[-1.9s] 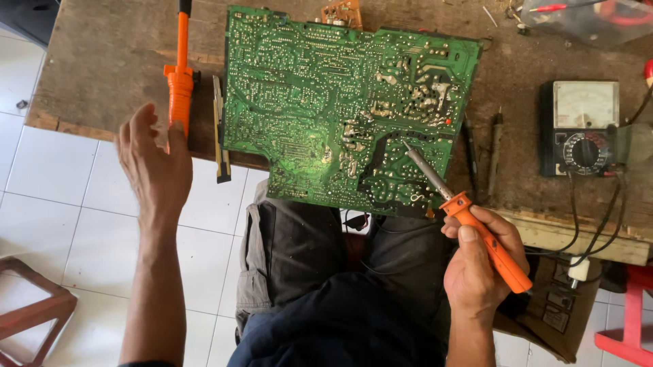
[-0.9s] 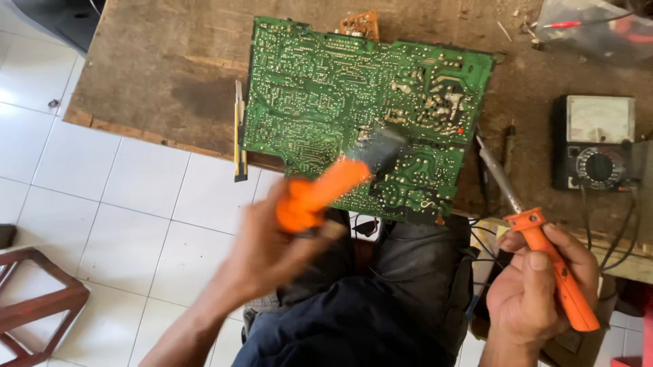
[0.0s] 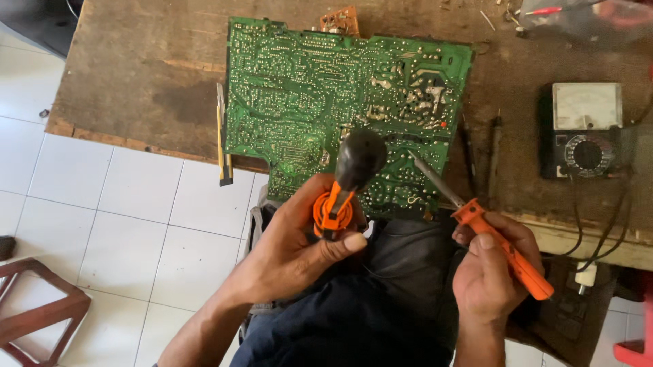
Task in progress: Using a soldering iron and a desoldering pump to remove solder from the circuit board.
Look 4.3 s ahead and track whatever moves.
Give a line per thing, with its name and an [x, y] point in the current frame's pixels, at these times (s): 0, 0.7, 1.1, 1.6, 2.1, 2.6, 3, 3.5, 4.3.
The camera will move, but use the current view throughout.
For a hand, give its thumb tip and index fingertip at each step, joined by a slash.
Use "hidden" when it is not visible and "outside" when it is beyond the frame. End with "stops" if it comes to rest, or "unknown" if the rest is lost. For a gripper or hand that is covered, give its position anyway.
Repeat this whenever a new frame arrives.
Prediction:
orange desoldering pump: [334, 209] [331, 181] [347, 145] [376, 142] [390, 149] [241, 161] [196, 166] [203, 162] [211, 125]
orange soldering iron: [474, 219] [464, 209] [463, 212] [461, 212] [464, 219] [482, 219] [440, 229] [400, 236] [395, 231]
left hand: [362, 240]/[357, 213] [370, 206]/[363, 150] [371, 192]/[360, 107] [395, 197]/[390, 100] [428, 181]/[406, 130] [277, 152]/[269, 143] [228, 156]/[215, 153] [236, 157]/[226, 152] [243, 122]/[232, 113]
right hand: [485, 239]/[487, 219] [473, 228]/[476, 209] [472, 228]/[475, 213] [470, 229]/[475, 213] [468, 236]/[476, 219] [493, 241]/[498, 220] [431, 248]/[440, 231] [376, 259]/[391, 241] [378, 248]/[384, 235]

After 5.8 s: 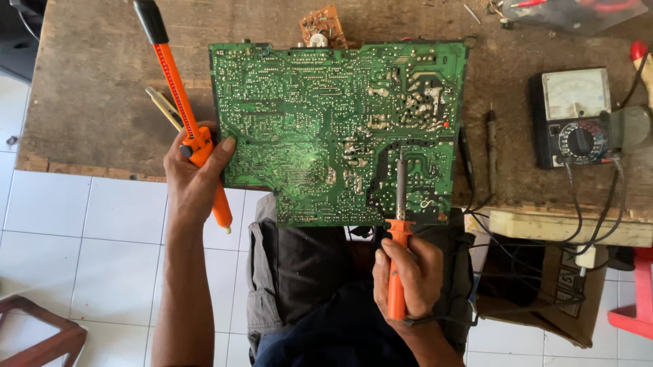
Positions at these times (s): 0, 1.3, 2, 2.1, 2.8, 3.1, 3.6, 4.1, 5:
orange soldering iron: [400, 234] [425, 236] [505, 204] [528, 182] [508, 163] [506, 161] [506, 160] [504, 165] [490, 197]
right hand: [382, 253]/[387, 242] [421, 256]/[434, 243] [504, 234]/[524, 208] [533, 208]/[549, 183] [526, 161]/[523, 161] [524, 159]/[521, 159] [527, 156]/[524, 153] [524, 164]/[522, 161] [505, 208]/[509, 197]

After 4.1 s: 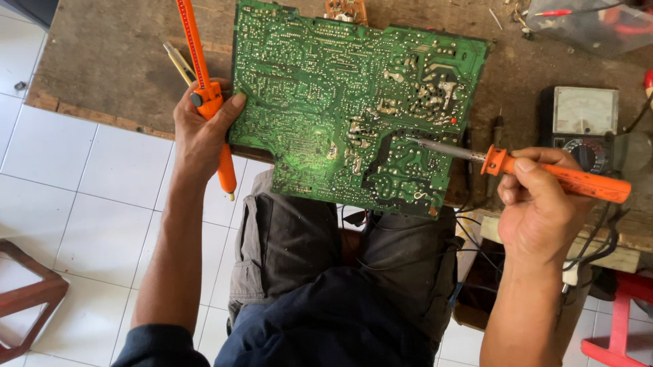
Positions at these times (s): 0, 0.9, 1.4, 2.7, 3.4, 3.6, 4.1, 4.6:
orange soldering iron: [505, 164] [486, 194] [483, 196] [483, 195] [481, 196] [479, 197] [486, 225] [416, 229]
right hand: [524, 165]/[523, 162] [499, 206]/[505, 196] [495, 208]/[502, 200] [495, 209]/[501, 199] [493, 211]/[497, 200] [491, 212]/[496, 202] [490, 250]/[488, 235] [403, 244]/[405, 238]

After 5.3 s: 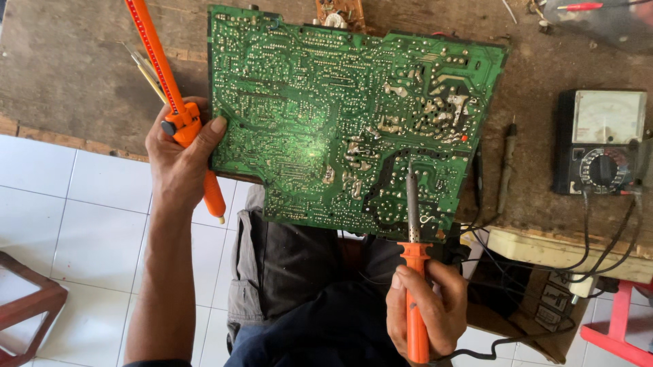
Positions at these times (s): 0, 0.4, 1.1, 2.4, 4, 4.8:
orange desoldering pump: [185, 125] [185, 125] [185, 124] [185, 123] [132, 79] [135, 93]
orange soldering iron: [415, 259] [411, 256] [416, 254] [494, 224] outside hidden
green circuit board: [348, 124] [348, 125] [348, 127] [349, 130] [357, 139] [357, 139]
left hand: [221, 121]/[207, 109] [222, 121]/[208, 109] [222, 120]/[208, 106] [221, 120]/[207, 107] [153, 105]/[126, 71] [304, 179]/[280, 131]
right hand: [401, 270]/[402, 269] [396, 271]/[398, 266] [400, 274]/[408, 264] [512, 240]/[509, 228] outside [489, 176]/[522, 152]

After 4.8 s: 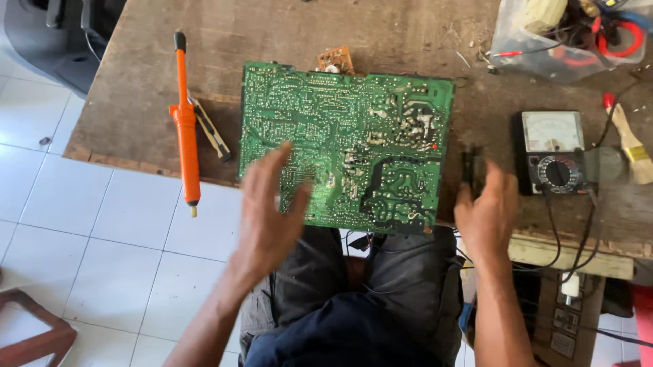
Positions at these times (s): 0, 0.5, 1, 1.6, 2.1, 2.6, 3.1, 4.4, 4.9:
black multimeter probe: [467, 169] [481, 180] [396, 223] [304, 205] [234, 228] [257, 230] [337, 220] [376, 211] [360, 225]
grey multimeter probe: [480, 169] [490, 180] [408, 233] [497, 233] [454, 258] [340, 249] [493, 234] [465, 235] [462, 231]
left hand: [307, 184]/[289, 143] [378, 226]/[375, 191] [388, 234]/[397, 205] [324, 192]/[330, 171] [249, 209]/[258, 196] [277, 212]/[277, 191] [364, 205]/[364, 180] [391, 206]/[390, 184] [389, 210]/[387, 185]
right hand: [464, 187]/[486, 163] [481, 198]/[495, 178] [410, 252]/[416, 235] [487, 230]/[490, 210] [433, 242]/[437, 230] [339, 245]/[323, 236] [479, 218]/[504, 192] [447, 212]/[452, 190] [449, 212]/[453, 195]

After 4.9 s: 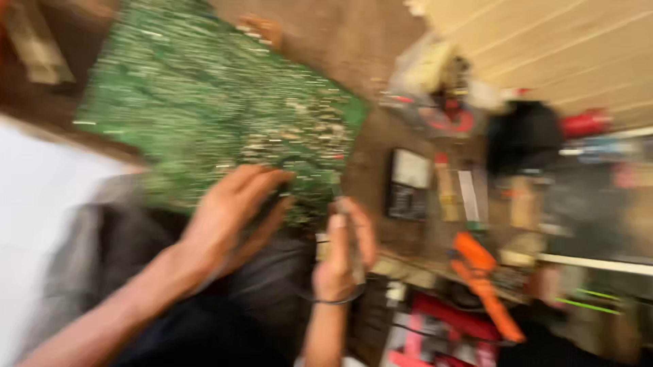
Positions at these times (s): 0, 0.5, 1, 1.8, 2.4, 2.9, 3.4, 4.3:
black multimeter probe: [260, 216] [270, 198] stops
grey multimeter probe: [350, 240] [340, 221] [333, 222] [329, 223] [358, 202] stops
left hand: [290, 207]/[295, 179] [297, 189]/[300, 171] [300, 183]/[303, 172] stops
right hand: [342, 219]/[348, 204] [325, 203]/[334, 194] [322, 204]/[327, 196] [321, 203]/[326, 192] [341, 186]/[341, 181] stops

